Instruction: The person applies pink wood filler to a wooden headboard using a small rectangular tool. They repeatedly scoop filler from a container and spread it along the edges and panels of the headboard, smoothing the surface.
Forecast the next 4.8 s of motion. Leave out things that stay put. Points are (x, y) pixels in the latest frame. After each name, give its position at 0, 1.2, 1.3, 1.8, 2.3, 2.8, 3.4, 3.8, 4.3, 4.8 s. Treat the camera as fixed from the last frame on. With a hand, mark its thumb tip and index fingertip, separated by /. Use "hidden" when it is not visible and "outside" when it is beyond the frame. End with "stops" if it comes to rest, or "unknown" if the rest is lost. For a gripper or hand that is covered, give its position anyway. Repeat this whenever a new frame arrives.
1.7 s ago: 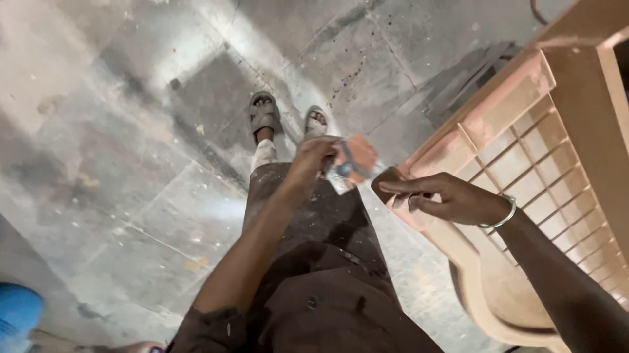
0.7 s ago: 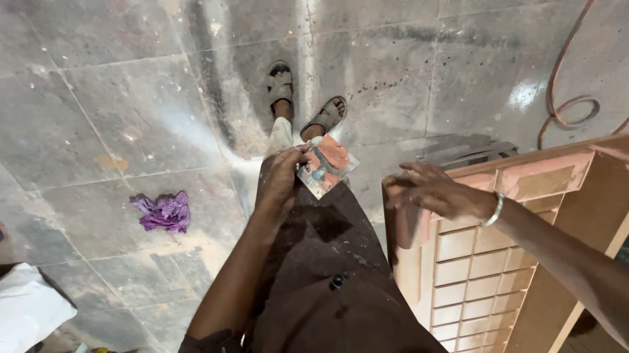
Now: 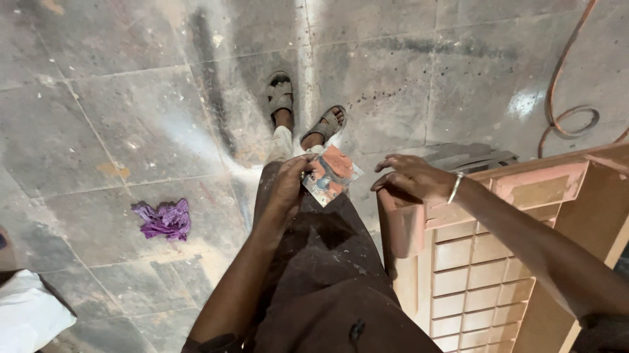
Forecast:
small rectangular metal putty scraper: (331, 175) (386, 183) (391, 191) (378, 155) (342, 145) (343, 154) (391, 194) (437, 218) (438, 269) (386, 323)
left hand: (310, 156)/(320, 151) (376, 159)/(390, 156) (381, 163)/(393, 160) (357, 130)/(367, 125) (327, 132)/(340, 123) (328, 139)/(337, 131) (384, 166)/(392, 168) (443, 190)/(462, 189) (472, 247)/(477, 243) (410, 311)/(411, 316)
right hand: (381, 182)/(367, 183) (456, 200)/(443, 166) (447, 199)/(431, 162) (426, 211)/(409, 178) (431, 247)/(405, 201) (438, 234)/(410, 197) (464, 239)/(469, 179) (523, 300)/(550, 258) (487, 334)/(548, 309) outside

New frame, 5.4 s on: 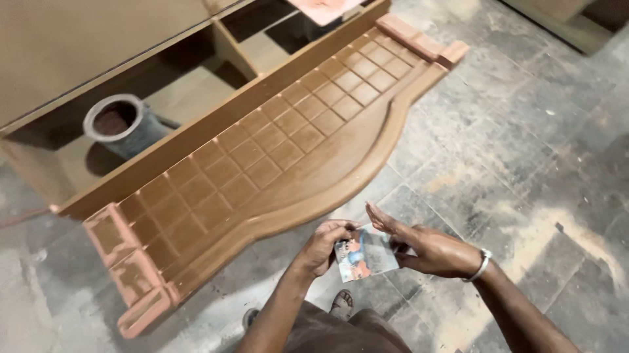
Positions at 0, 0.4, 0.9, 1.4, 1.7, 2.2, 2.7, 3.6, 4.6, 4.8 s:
small rectangular metal putty scraper: (365, 252) (408, 230) (409, 166) (389, 79) (373, 16) outside (326, 2) outside stops
left hand: (349, 234)/(360, 229) (397, 212)/(408, 207) (401, 149)/(410, 146) (373, 73)/(378, 70) (366, 27)/(368, 29) (328, 26)/(335, 32) (329, 37)/(337, 37) (328, 31)/(334, 29) stops
right hand: (396, 260)/(366, 203) (459, 250)/(434, 211) (441, 176)/(427, 139) (426, 81)/(415, 63) (383, 16)/(374, 16) outside (319, 2)/outside outside outside outside

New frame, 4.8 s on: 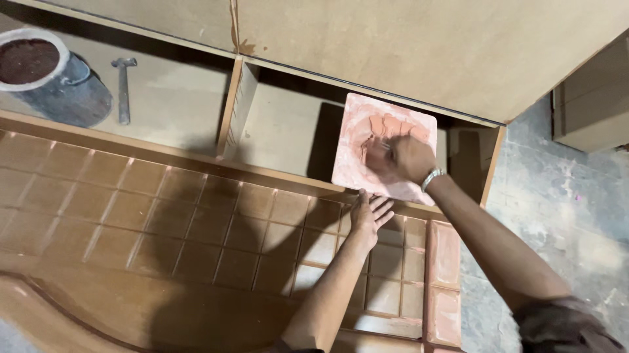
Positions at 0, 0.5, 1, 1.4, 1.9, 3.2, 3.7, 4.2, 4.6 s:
small rectangular metal putty scraper: (379, 154) (378, 153) (367, 162) (323, 197) outside outside outside outside outside
left hand: (360, 184)/(378, 186) (357, 185)/(375, 186) (362, 178)/(381, 182) (262, 221)/(281, 218) outside outside outside outside outside
right hand: (368, 147)/(384, 157) (373, 159)/(378, 145) (359, 163)/(365, 155) (326, 202)/(330, 181) outside outside outside outside outside

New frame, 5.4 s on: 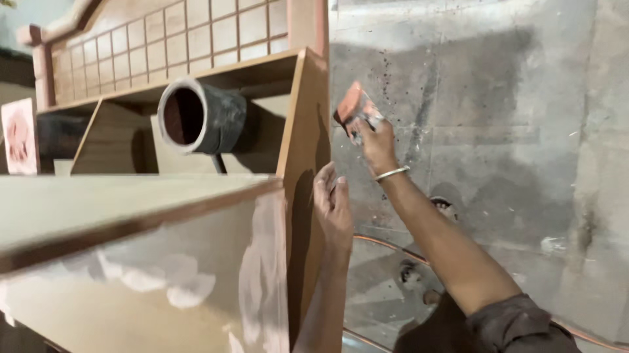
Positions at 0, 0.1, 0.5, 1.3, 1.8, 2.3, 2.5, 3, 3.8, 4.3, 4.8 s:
small rectangular metal putty scraper: (358, 112) (347, 89) (315, 114) (338, 90) (328, 81) (325, 128) (343, 90) (334, 144) (330, 101) (337, 143) (334, 134)
left hand: (341, 179)/(332, 163) (335, 174)/(327, 159) (320, 169)/(314, 157) (322, 170)/(320, 162) (334, 176)/(336, 170) (332, 182)/(330, 172) (332, 183)/(331, 171) (335, 205)/(329, 192) (336, 217)/(330, 203) (329, 249)/(319, 233) (327, 244)/(318, 228)
right hand: (354, 112)/(350, 110) (343, 91)/(339, 85) (323, 128)/(314, 105) (339, 90)/(335, 95) (325, 88)/(320, 96) (337, 138)/(329, 113) (350, 107)/(345, 87) (346, 153)/(333, 132) (334, 111)/(327, 97) (342, 154)/(337, 133) (341, 148)/(331, 127)

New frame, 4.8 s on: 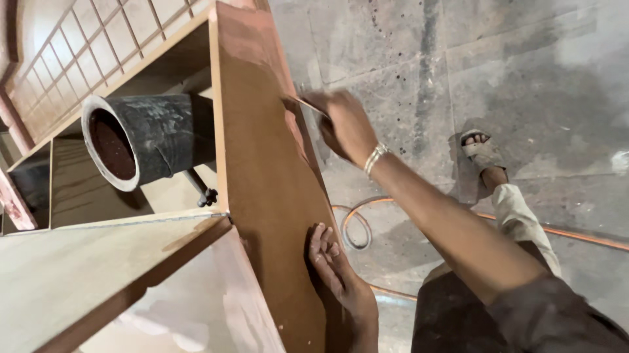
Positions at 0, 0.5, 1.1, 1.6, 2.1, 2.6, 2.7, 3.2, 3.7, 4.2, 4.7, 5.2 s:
small rectangular metal putty scraper: (309, 105) (343, 209) (344, 201) (346, 252) (348, 270) (350, 265) (361, 294) (336, 320) (339, 276) (333, 300) (350, 257) (322, 268)
left hand: (333, 249)/(319, 228) (333, 302)/(324, 274) (336, 303)/(324, 276) (323, 319)/(329, 289) (335, 344)/(334, 311) outside/(341, 333) outside/(338, 332) outside outside outside outside outside
right hand: (323, 120)/(302, 96) (358, 215)/(337, 198) (358, 213)/(341, 195) (353, 255)/(338, 244) (364, 280)/(349, 253) (359, 269)/(341, 257) (371, 298)/(352, 282) (340, 329)/(327, 307) (339, 282)/(328, 276) (342, 310)/(325, 284) (345, 258)/(342, 256) (335, 281)/(309, 259)

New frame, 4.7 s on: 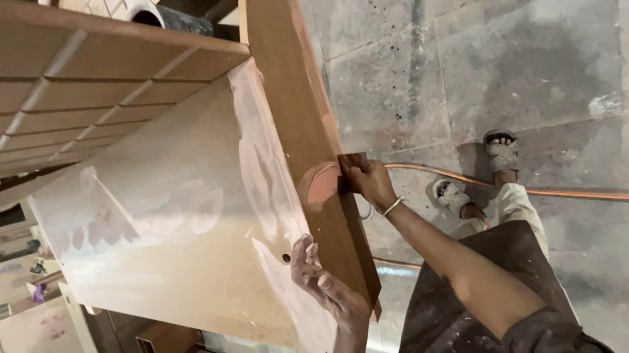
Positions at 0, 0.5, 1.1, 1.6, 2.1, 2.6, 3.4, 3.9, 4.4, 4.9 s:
small rectangular metal putty scraper: (352, 167) (327, 137) (315, 127) (317, 126) (302, 130) (280, 150) (345, 193) (345, 173) (370, 224) (357, 219)
left hand: (319, 277)/(311, 254) (274, 235)/(264, 206) (250, 217)/(244, 192) (235, 201)/(224, 170) (259, 193)/(253, 168) (272, 222)/(261, 198) (361, 294)/(357, 263) (367, 290)/(354, 267) (358, 302)/(345, 268) (359, 302)/(347, 269)
right hand: (347, 166)/(345, 168) (338, 151)/(317, 127) (327, 137)/(317, 121) (331, 140)/(307, 111) (310, 132)/(290, 112) (298, 151)/(276, 136) (358, 209)/(344, 185) (360, 182)/(344, 167) (379, 232)/(367, 217) (372, 228)/(358, 207)

